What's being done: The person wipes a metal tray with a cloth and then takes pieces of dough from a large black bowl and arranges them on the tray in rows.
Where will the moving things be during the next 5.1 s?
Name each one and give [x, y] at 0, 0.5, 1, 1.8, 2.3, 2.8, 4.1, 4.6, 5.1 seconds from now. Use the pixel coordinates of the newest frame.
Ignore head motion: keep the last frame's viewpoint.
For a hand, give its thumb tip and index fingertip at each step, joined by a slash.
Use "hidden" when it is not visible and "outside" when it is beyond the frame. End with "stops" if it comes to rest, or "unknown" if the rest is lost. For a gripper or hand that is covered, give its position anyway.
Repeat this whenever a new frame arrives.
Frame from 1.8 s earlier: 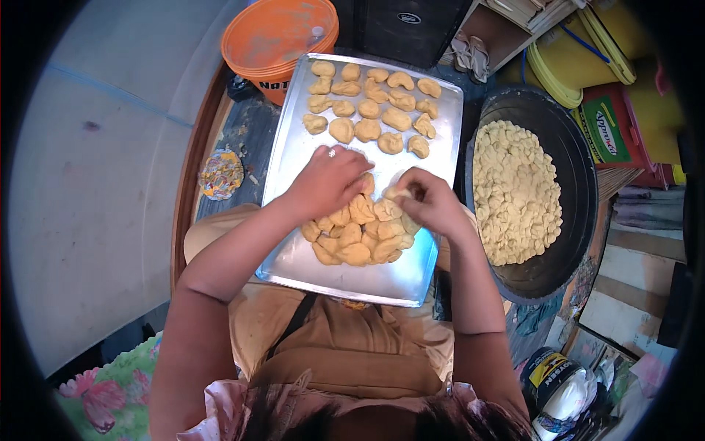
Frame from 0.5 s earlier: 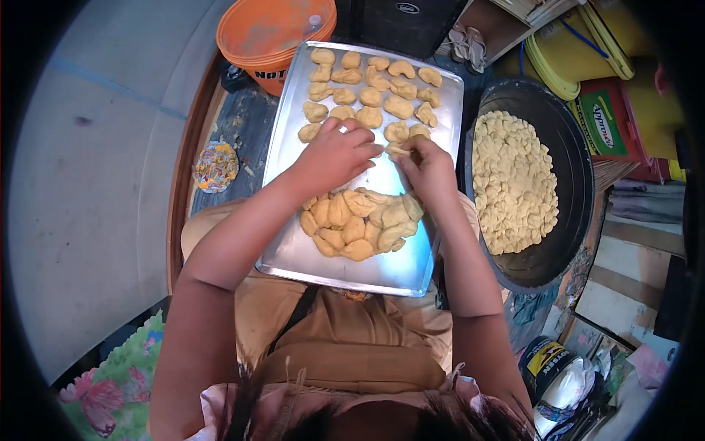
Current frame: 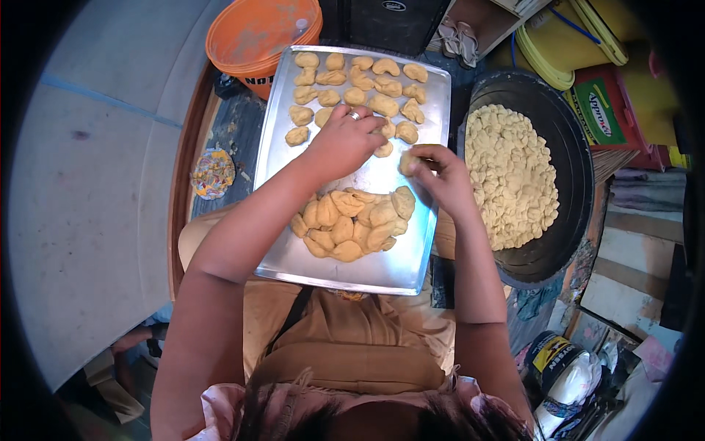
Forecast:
folded dough piece: hidden hidden [340, 166] [344, 163] [371, 165] [404, 184] [408, 178] stops
squarish dough piece: hidden hidden hidden hidden hidden [279, 200] [288, 184] [289, 181] [290, 178]
left hand: [368, 148]/[383, 139] [343, 195]/[353, 176] [296, 158]/[298, 148] [327, 172]/[332, 157] [354, 176]/[359, 162] [367, 183]/[379, 171] [287, 191]/[287, 174] [312, 194]/[315, 178] [312, 224]/[330, 216]
right hand: [413, 166]/[416, 155] [407, 186]/[412, 175] [335, 176]/[338, 159] [359, 174]/[359, 162] [383, 183]/[388, 172] [412, 182]/[409, 170] [308, 203]/[310, 189] [359, 208]/[359, 192] [383, 210]/[387, 195]

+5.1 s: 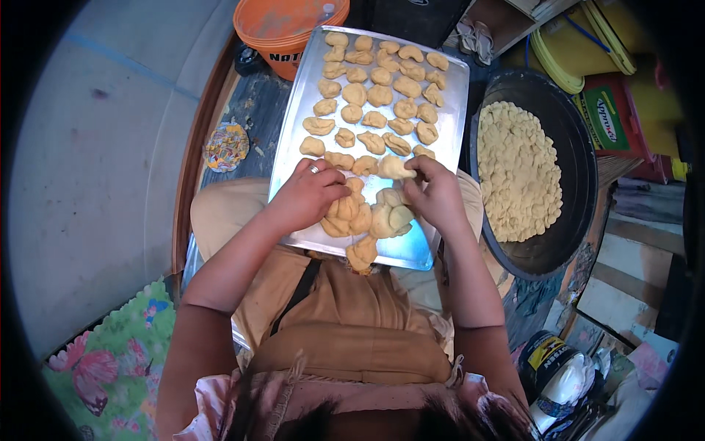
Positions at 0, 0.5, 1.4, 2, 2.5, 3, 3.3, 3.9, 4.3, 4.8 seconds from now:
clump of dough pieces: [363, 217] [363, 217] [363, 217] [363, 217] [363, 217] [363, 217] [363, 217] [391, 229] [375, 232] [368, 244]
folded dough piece: hidden hidden hidden hidden hidden [381, 199] [392, 201] [411, 210] stops
left hand: [329, 194]/[347, 187] [385, 187]/[397, 177] [319, 202]/[320, 183] [320, 182]/[324, 168] [322, 178]/[323, 174] [327, 193]/[335, 184] [364, 203]/[376, 188] [387, 262]/[395, 218] [364, 270]/[370, 221] [352, 263]/[359, 226]
right hand: [399, 184]/[404, 171] [418, 180]/[423, 175] [365, 200]/[361, 185] [356, 201]/[362, 178] [344, 196]/[353, 179] [378, 203]/[385, 189] [393, 203]/[396, 186] [427, 211]/[425, 198] [401, 238]/[418, 215] [367, 258]/[379, 221]

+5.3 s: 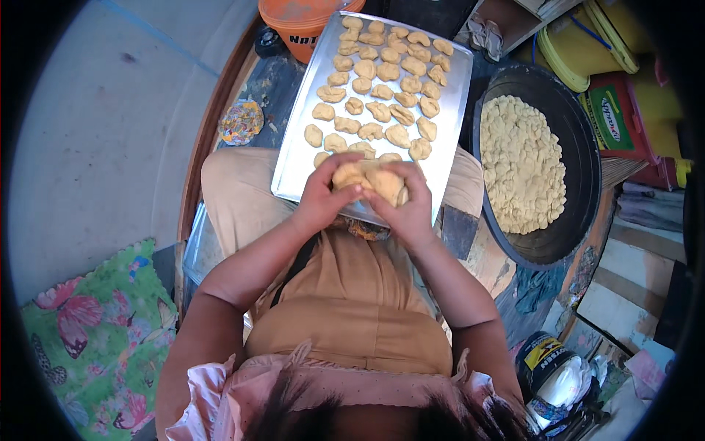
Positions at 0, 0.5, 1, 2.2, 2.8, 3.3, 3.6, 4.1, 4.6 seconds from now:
clump of dough pieces: [369, 181] [300, 203] [277, 222] [271, 207] [289, 209] [305, 213] [307, 215] [338, 226] [325, 223]
round dough piece: [322, 160] [322, 160] [322, 160] [300, 166] [307, 162] stops
lumpy dough piece: hidden [363, 180] [333, 181] hidden [331, 166] stops
twisted dough piece: hidden hidden hidden hidden [361, 184] [374, 179] [376, 181] stops
oval dough piece: hidden hidden hidden hidden hidden hidden hidden [371, 212] [404, 196]
left hand: [357, 185]/[360, 161] [281, 178]/[316, 165] [256, 198]/[287, 185] [249, 184]/[278, 172] [276, 182]/[307, 174] [288, 179]/[327, 175] [288, 180]/[328, 177] [323, 191]/[354, 192] [306, 191]/[337, 189]
right hand: [361, 198]/[377, 167] [293, 222]/[301, 167] [336, 191]/[334, 162] [305, 172]/[308, 159] [361, 186]/[361, 176] [382, 190]/[373, 172] [355, 179]/[359, 162] [371, 218]/[371, 203] [410, 203]/[415, 194]

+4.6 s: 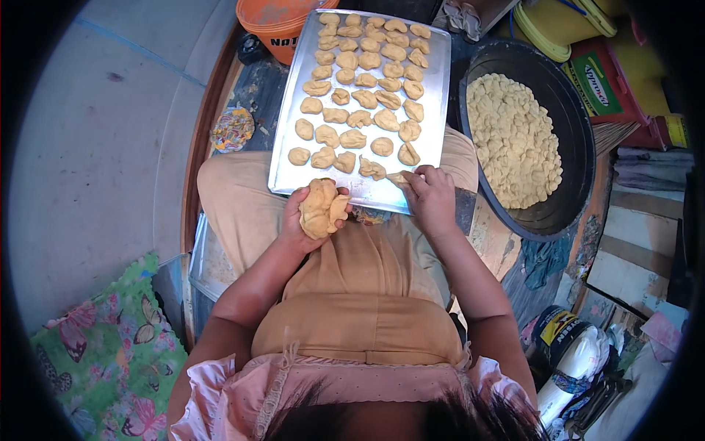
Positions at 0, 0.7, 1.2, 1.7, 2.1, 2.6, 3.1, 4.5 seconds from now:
clump of dough pieces: [322, 209] [321, 208] [321, 208] [303, 212] [307, 209] [296, 208] [273, 215] [281, 204]
small dough piece: hidden hidden hidden hidden hidden [306, 189] [305, 169] [303, 175]
left hand: [301, 184]/[331, 179] [299, 185]/[327, 181] [300, 185]/[326, 181] [280, 191]/[309, 185] [284, 186]/[312, 178] [277, 191]/[301, 177] [255, 201]/[272, 182] [263, 190]/[281, 177]
right hand: [405, 186]/[408, 176] [411, 131]/[417, 118] [411, 63]/[422, 53] [363, 155]/[362, 139] [325, 197]/[318, 178] [312, 189]/[307, 178] [314, 175]/[315, 166] [356, 96]/[354, 85]

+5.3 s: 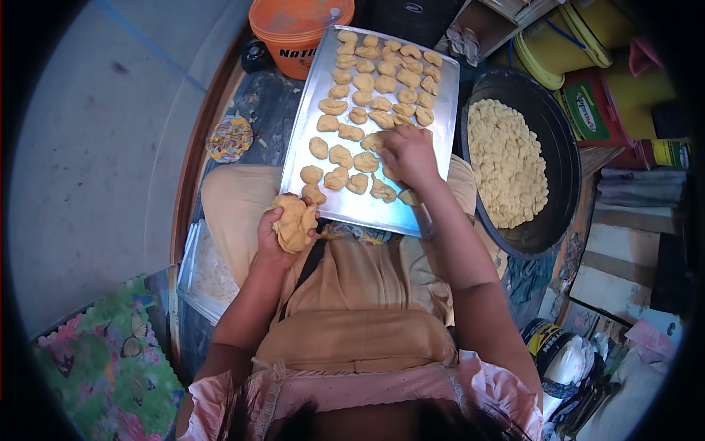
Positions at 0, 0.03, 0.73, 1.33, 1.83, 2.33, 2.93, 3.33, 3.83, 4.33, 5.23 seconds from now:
right hand: [386, 148]/[387, 137] [380, 149]/[381, 137] [377, 147]/[378, 131] [418, 156]/[423, 146] [416, 175]/[421, 164] [394, 169]/[398, 156] [366, 164]/[367, 148] [346, 152]/[349, 142] [334, 166]/[333, 156] [319, 176]/[321, 163] [385, 191]/[389, 178]

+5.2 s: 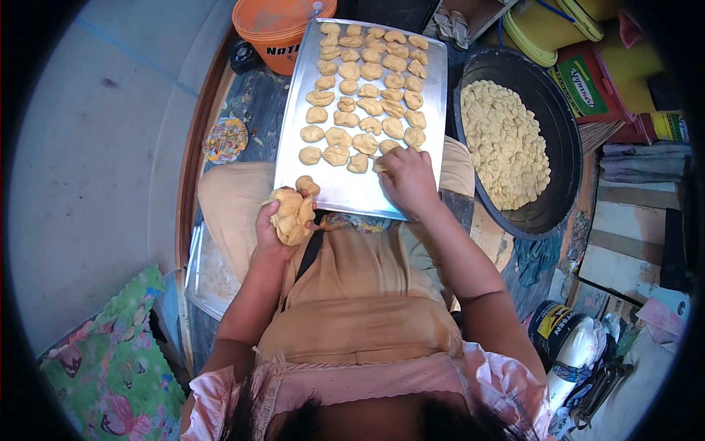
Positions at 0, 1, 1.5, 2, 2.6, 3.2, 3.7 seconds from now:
clump of dough pieces: [291, 216] [289, 226] [300, 224] [325, 239] [319, 238] [327, 245] [328, 244]
creased dough piece: hidden hidden hidden [323, 207] [350, 184] stops
left hand: [271, 200]/[289, 187] [266, 202]/[289, 194] [285, 202]/[308, 192] [316, 222]/[337, 201] [306, 214]/[332, 209] [322, 225]/[345, 216] [325, 223]/[346, 215]
right hand: [379, 178]/[382, 164] [313, 184]/[306, 173] [336, 180]/[334, 172] [333, 213]/[323, 197] [358, 191]/[356, 178] [383, 193]/[382, 182] [411, 199]/[409, 189]

